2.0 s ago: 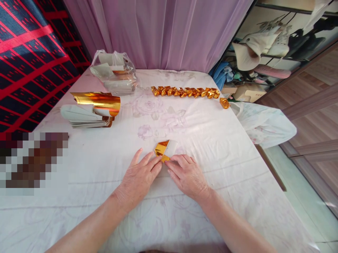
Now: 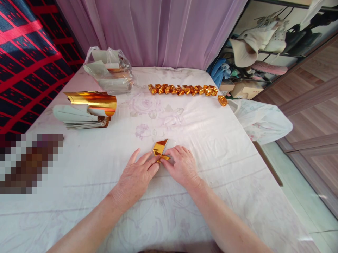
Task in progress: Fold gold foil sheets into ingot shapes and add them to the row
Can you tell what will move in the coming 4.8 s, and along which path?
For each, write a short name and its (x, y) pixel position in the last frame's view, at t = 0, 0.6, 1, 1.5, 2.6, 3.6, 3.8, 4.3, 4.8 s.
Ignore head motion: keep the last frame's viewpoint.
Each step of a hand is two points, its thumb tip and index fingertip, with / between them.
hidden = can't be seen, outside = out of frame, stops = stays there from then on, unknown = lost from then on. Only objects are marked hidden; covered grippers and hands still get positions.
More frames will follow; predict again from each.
partly folded gold foil sheet: (161, 150) (161, 150) (161, 150) (160, 147) (154, 149) (148, 153) stops
left hand: (151, 167)/(159, 166) (150, 167)/(157, 167) (150, 166)/(155, 166) (155, 168)/(161, 162) (152, 164)/(155, 157) (149, 173)/(157, 164) (151, 171)/(157, 161) stops
right hand: (163, 158)/(165, 156) (173, 155)/(167, 154) (182, 149)/(176, 146) (179, 150)/(174, 142) (165, 156)/(162, 158) (162, 158)/(159, 159) (162, 158)/(159, 158) (167, 159)/(160, 159) (166, 161)/(157, 158)

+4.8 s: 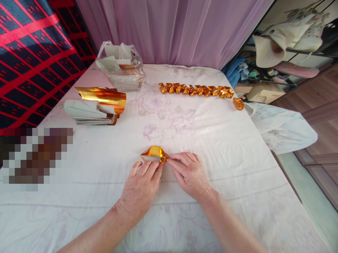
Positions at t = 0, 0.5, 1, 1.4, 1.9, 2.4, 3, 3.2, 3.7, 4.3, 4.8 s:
right hand: (174, 165)/(164, 161) (174, 165)/(165, 160) (173, 164)/(163, 156) (173, 163)/(162, 156) (172, 163)/(162, 156) (173, 163)/(163, 157) (172, 160)/(163, 156) (170, 158)/(163, 156) stops

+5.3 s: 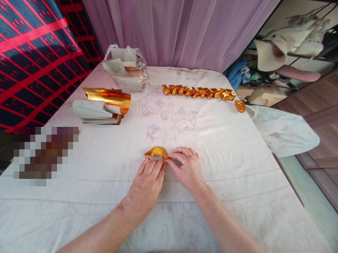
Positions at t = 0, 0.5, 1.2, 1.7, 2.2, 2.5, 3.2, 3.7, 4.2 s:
left hand: (161, 174)/(166, 163) (161, 174)/(166, 164) (161, 176)/(164, 167) (158, 177)/(161, 170) (159, 178)/(161, 171) (159, 179)/(160, 170) (159, 179)/(162, 169) stops

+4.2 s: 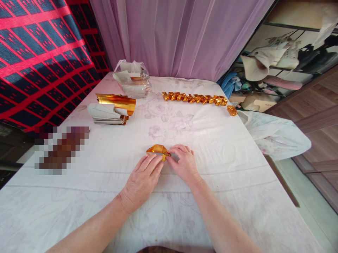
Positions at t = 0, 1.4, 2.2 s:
left hand: (158, 171)/(163, 162) (148, 159)/(153, 154) (151, 161)/(154, 158)
right hand: (168, 156)/(167, 153) (169, 155)/(164, 152) (166, 164)/(163, 155)

